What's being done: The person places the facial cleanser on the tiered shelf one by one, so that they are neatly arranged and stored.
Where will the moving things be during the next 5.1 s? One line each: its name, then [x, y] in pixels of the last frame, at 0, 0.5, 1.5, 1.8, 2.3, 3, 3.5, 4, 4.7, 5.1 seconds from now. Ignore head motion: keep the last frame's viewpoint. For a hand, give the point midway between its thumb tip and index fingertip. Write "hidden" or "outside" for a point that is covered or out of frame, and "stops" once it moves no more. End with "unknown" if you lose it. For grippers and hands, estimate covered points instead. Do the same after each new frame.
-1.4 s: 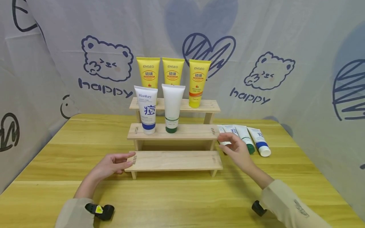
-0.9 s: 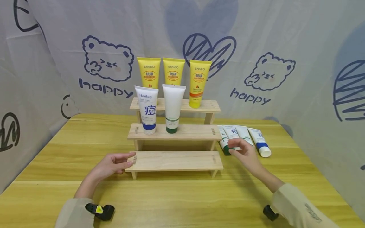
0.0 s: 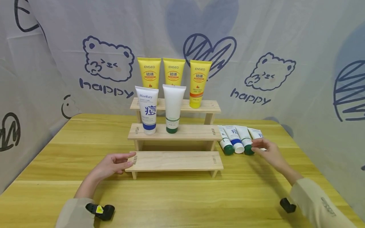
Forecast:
white tube with blue band: [258, 136] [258, 136] [259, 141] [259, 141] [261, 141] [265, 139] [270, 140] [271, 139] [262, 133] [253, 128]
right hand: [247, 143] [255, 138] [255, 139] [254, 140] [254, 141] [260, 137] [261, 136] [261, 135] [258, 129] [249, 126]

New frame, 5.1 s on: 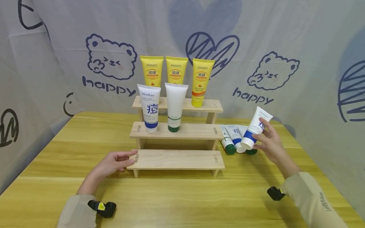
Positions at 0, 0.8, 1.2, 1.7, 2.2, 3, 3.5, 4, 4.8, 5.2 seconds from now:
white tube with blue band: [255, 128] [236, 118] [228, 112] [217, 109] [208, 106] [201, 109] stops
right hand: [251, 125] [233, 117] [225, 113] [213, 112] [203, 111] [198, 115] [200, 118] [207, 123] [220, 129] [226, 133]

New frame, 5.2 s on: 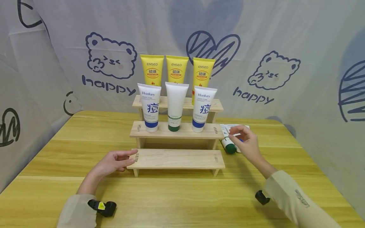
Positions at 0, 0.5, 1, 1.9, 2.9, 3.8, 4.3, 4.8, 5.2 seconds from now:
white tube with green cap: [246, 129] [246, 129] [246, 129] [246, 129] [249, 139] [252, 140] [259, 138] [262, 136] [262, 135]
right hand: [226, 133] [232, 137] [238, 136] [245, 134] [241, 137] [246, 139] [249, 138] [249, 133] [251, 132]

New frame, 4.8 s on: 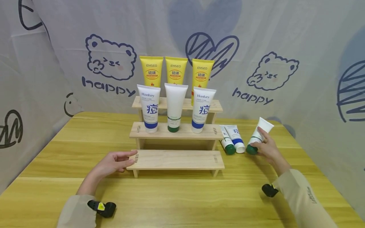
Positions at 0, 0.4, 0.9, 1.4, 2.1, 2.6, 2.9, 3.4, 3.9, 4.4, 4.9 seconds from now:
white tube with green cap: [259, 136] [258, 134] [251, 134] [246, 133] [237, 130] [228, 130] [221, 130] [204, 135] [188, 138] [177, 135] [168, 137]
right hand: [249, 134] [251, 133] [243, 133] [242, 130] [233, 131] [226, 131] [220, 131] [204, 135] [187, 139] [176, 136] [166, 138]

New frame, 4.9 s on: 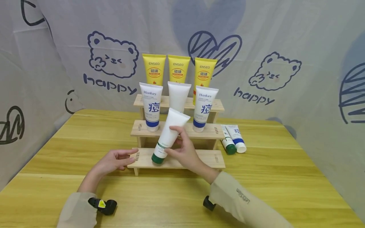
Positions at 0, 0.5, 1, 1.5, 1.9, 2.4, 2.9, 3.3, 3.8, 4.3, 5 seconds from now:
white tube with green cap: [169, 136] [156, 136] [147, 138] stops
right hand: [167, 137] [154, 140] [148, 142] [150, 146] [160, 147] [172, 150] [183, 152] [195, 153] [209, 152] [221, 151] [233, 144]

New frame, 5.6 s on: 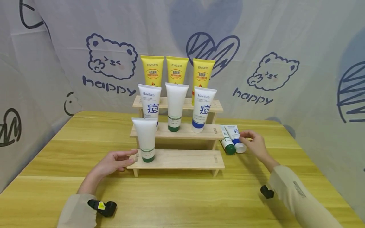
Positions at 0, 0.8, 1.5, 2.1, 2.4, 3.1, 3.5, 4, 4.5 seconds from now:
white tube with blue band: [236, 138] [236, 138] [236, 138] [236, 138] [240, 138] [245, 134] [249, 134] [246, 134] [243, 134]

